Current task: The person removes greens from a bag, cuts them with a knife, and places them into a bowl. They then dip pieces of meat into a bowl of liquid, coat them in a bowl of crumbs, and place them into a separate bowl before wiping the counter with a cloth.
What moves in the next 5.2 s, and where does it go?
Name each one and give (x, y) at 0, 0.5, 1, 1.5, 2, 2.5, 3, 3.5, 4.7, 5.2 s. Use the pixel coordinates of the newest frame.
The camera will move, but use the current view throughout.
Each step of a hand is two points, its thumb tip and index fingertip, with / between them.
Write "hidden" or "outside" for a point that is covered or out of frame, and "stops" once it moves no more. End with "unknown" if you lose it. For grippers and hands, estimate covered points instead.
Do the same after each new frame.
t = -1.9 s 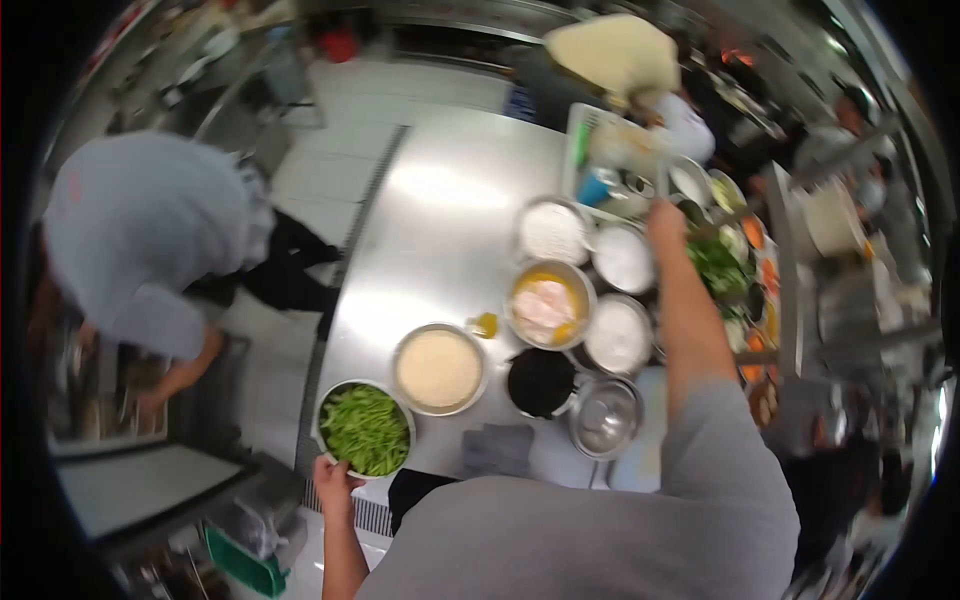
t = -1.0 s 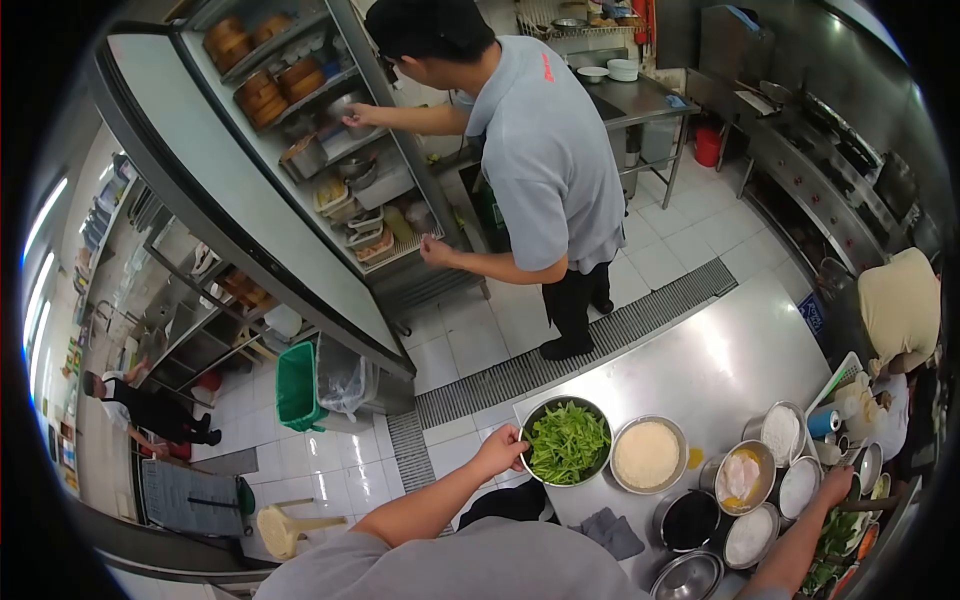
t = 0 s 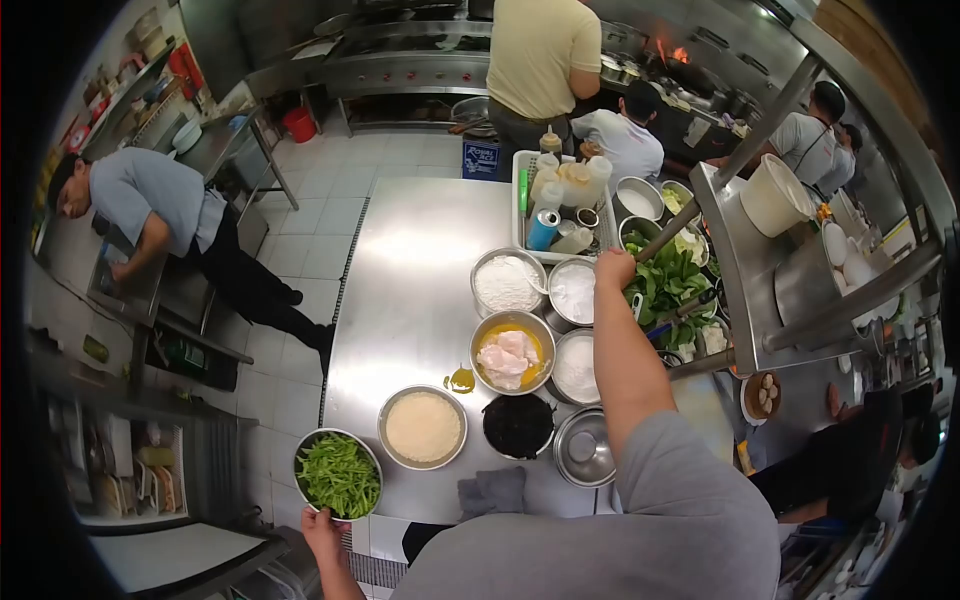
steel bowl of chopped greens: (338, 474) (326, 375) (376, 315) (409, 301) (412, 288) stops
metal spoon: hidden hidden (526, 225) (439, 270) (396, 253) stops
steel bowl of breadcrumbs: (423, 427) (423, 427) (423, 427) (423, 427) (423, 427) (421, 427) (398, 431) (413, 429) stops
gray cloth: (492, 492) (492, 492) (492, 492) (492, 492) (492, 492) (492, 492) (493, 498) (509, 483) (516, 493) (500, 489)
left hand: (323, 503)/(321, 500) (305, 406)/(305, 405) (350, 338)/(347, 342) (382, 322)/(381, 324) (370, 343)/(370, 343) (380, 425)/(378, 427) (363, 443)/(360, 450) (455, 498)/(455, 495) (452, 476)/(482, 462) (501, 508)/(494, 481)
right hand: (610, 250)/(607, 247) (620, 242)/(622, 235) (530, 230)/(532, 220) (449, 278)/(445, 268) (620, 230)/(620, 224) (572, 280)/(577, 260) (507, 502)/(509, 492) (500, 502)/(513, 480) (581, 481)/(537, 478) (515, 491)/(509, 479)

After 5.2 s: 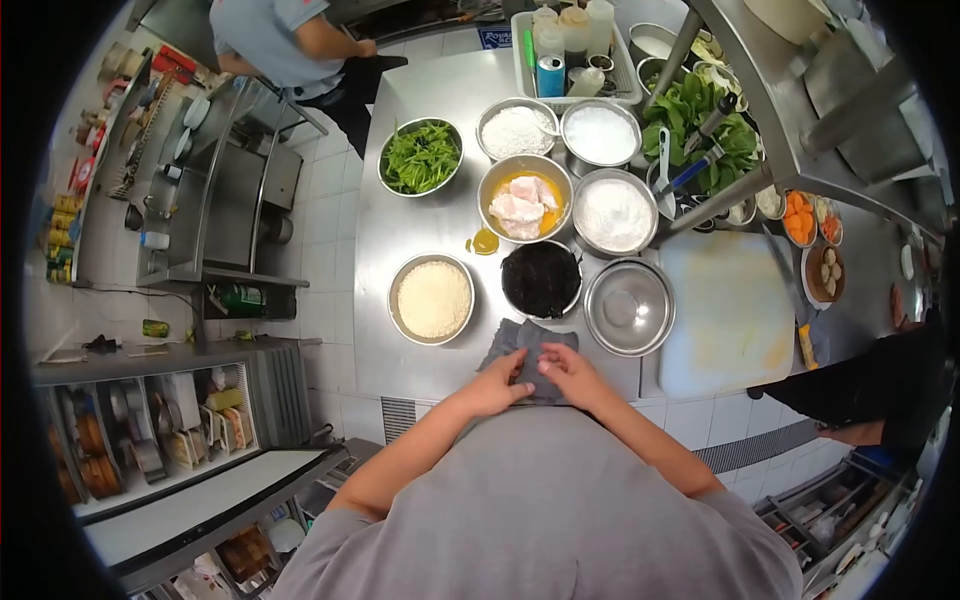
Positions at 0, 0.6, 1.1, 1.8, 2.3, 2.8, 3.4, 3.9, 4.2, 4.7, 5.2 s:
steel bowl of beaten egg and meat: (525, 199) (525, 199) (525, 199) (527, 197) (501, 197) (366, 326) (366, 363) (371, 347) stops
gray cloth: (530, 358) (538, 352) (557, 355) stops
steel refrigerator door: (202, 510) (202, 510) (202, 510) (202, 510) (202, 510) (202, 510) (202, 510) (202, 510) (202, 510) (202, 510) (183, 506)
left hand: (528, 380)/(525, 351) (491, 173)/(496, 162) (553, 138)/(557, 132) (517, 164)/(516, 151) (456, 177)/(450, 175) (329, 331)/(327, 333) (364, 381)/(350, 343) (367, 372)/(361, 337) (361, 363)/(347, 328) (344, 482)/(346, 486) (318, 472)/(320, 477)
right hand: (545, 360)/(540, 348) (547, 364)/(550, 342) (549, 366)/(551, 344) (549, 365)/(552, 343) (508, 359)/(509, 344) (484, 354)/(489, 347) (397, 367)/(404, 377) (393, 365)/(395, 371) (386, 365)/(392, 369) (389, 368)/(393, 375) (394, 366)/(398, 372)

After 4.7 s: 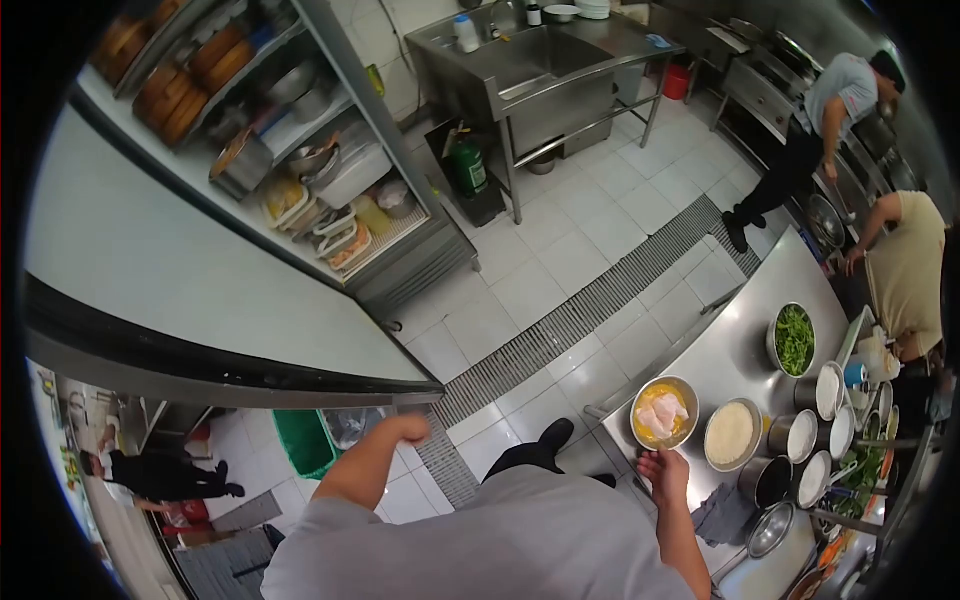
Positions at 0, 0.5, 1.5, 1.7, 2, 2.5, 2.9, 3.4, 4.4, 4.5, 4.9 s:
steel bowl of beaten egg and meat: (665, 412) (664, 414) (675, 413) (678, 414) (687, 421) stops
small steel bowl: (771, 529) (771, 529) (771, 529) (771, 529) (771, 529) (771, 529) (774, 530) (777, 531) (717, 521) (710, 514) (708, 499)
steel refrigerator door: (210, 292) (242, 285) (822, 513) stops
left hand: (426, 429)/(421, 433) (410, 394)/(404, 398) (666, 418)/(697, 403) (665, 428)/(693, 408) (673, 414)/(692, 401) (680, 413)/(695, 405) (674, 418)/(687, 401) (673, 412)/(690, 392) (671, 415)/(682, 401) (671, 417)/(683, 402) (675, 419)/(689, 406)
right hand: (663, 443)/(655, 449) (664, 443)/(655, 447) (659, 437)/(651, 440) (660, 437)/(651, 440) (682, 470)/(684, 468) (753, 544)/(759, 546) (760, 537)/(765, 532) (784, 541)/(790, 537) (707, 528)/(711, 538) (695, 522)/(703, 528) (725, 543)/(735, 537)

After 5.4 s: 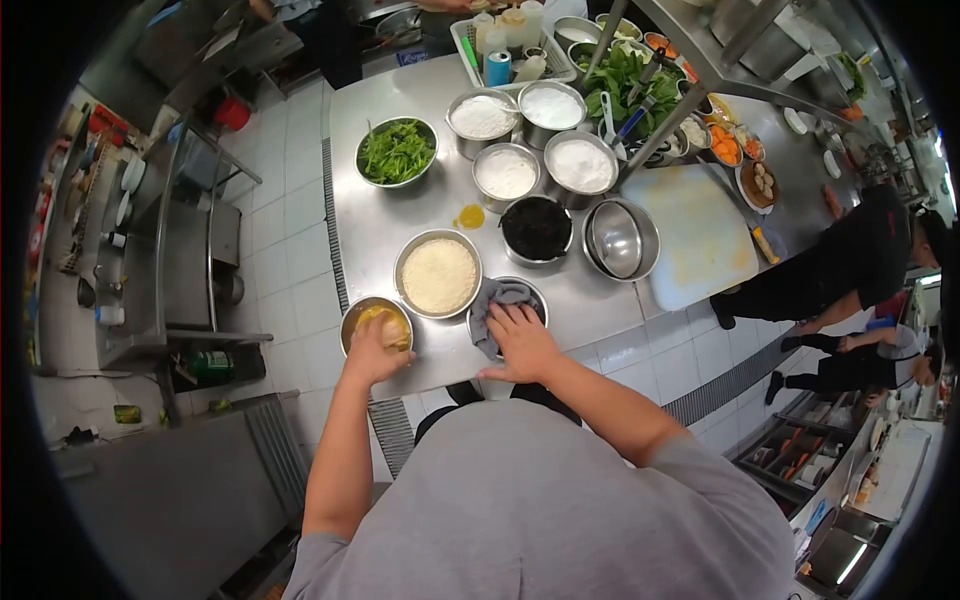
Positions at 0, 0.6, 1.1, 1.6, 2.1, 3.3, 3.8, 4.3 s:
gray cloth: (497, 312) (553, 307) (583, 310) (582, 310) hidden (580, 310) (577, 305) (557, 304)
left hand: (407, 354)/(385, 312) (395, 345)/(386, 326) (385, 344)/(383, 315) (393, 336)/(392, 311) (390, 345)/(388, 312) (418, 338)/(416, 313) (391, 325)/(390, 316) (386, 346)/(382, 330)
right hand: (494, 353)/(492, 314) (516, 308)/(533, 306) (564, 317)/(580, 292) (566, 315)/(580, 290) unknown

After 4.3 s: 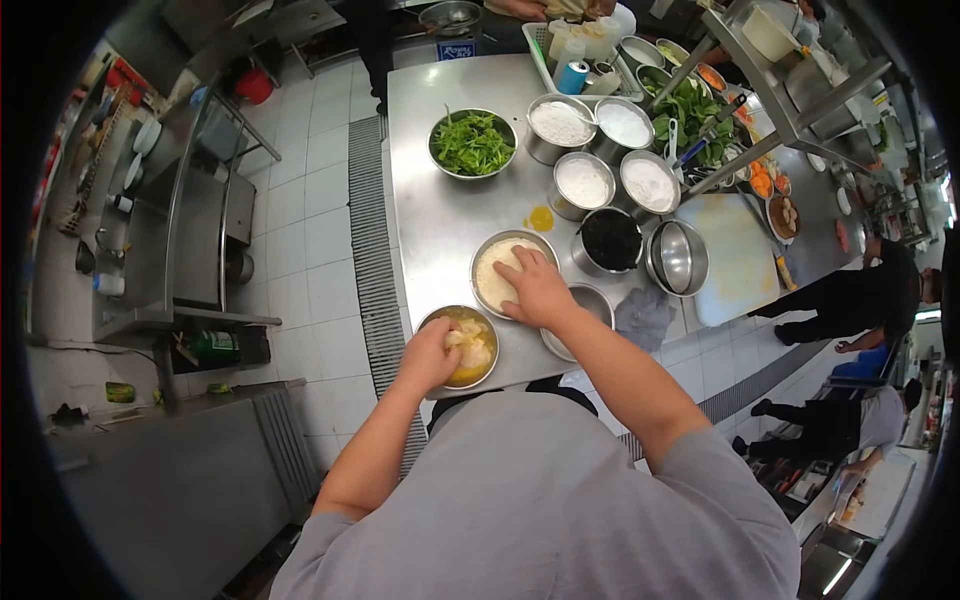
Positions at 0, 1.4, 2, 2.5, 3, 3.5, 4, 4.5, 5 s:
piece of meat: (458, 339) (503, 291) (515, 273) (512, 277) (506, 265) (504, 275) (543, 271) (573, 334) (573, 334)
piece of meat: hidden hidden hidden hidden (453, 334) (453, 332) (447, 324) (459, 324) (480, 299)
left hand: (458, 343)/(454, 326) (454, 338)/(451, 325) (456, 341)/(459, 321) (460, 341)/(460, 323) (468, 340)/(465, 325) (462, 341)/(462, 328) (452, 337)/(453, 325) (445, 341)/(446, 326) (467, 312)/(466, 300)
right hand: (512, 296)/(500, 260) (491, 286)/(499, 286) (521, 284)/(520, 262) (509, 283)/(515, 274) (514, 261)/(514, 254) (501, 277)/(509, 272) (543, 271)/(550, 258) (540, 298)/(540, 264) (516, 270)/(516, 248)

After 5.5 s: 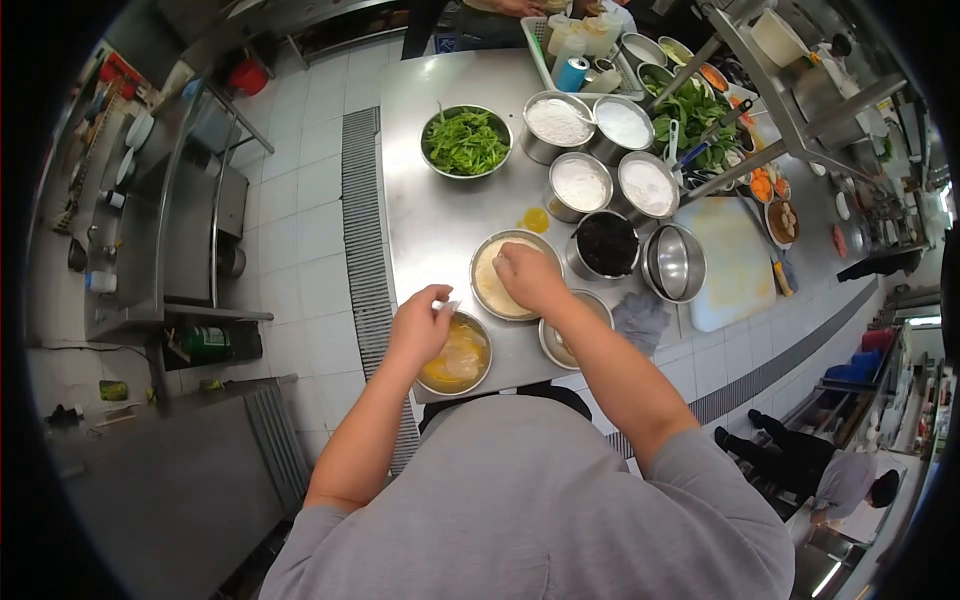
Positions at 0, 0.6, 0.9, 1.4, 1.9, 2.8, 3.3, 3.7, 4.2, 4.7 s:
piece of meat: (501, 267) (495, 277) (494, 280) (499, 274) (515, 285) (581, 336) stops
piece of meat: hidden hidden hidden (441, 343) (436, 349) (442, 334) (508, 268) (507, 284) (502, 299) (502, 277)
left hand: (448, 306)/(447, 288) (444, 352)/(447, 337) (448, 346)/(451, 334) (446, 348)/(444, 333) (435, 349)/(436, 332) (444, 334)/(444, 317) (468, 301)/(467, 283) (441, 346)/(444, 330) (448, 345)/(447, 334) (454, 348)/(457, 325)
right hand: (499, 261)/(503, 256) (518, 280)/(519, 267) (507, 287)/(512, 275) (509, 270)/(511, 258) (519, 284)/(519, 268) (510, 287)/(505, 262) (502, 266)/(510, 256) (505, 285)/(508, 268) (505, 299)/(506, 284) (505, 275)/(506, 265)

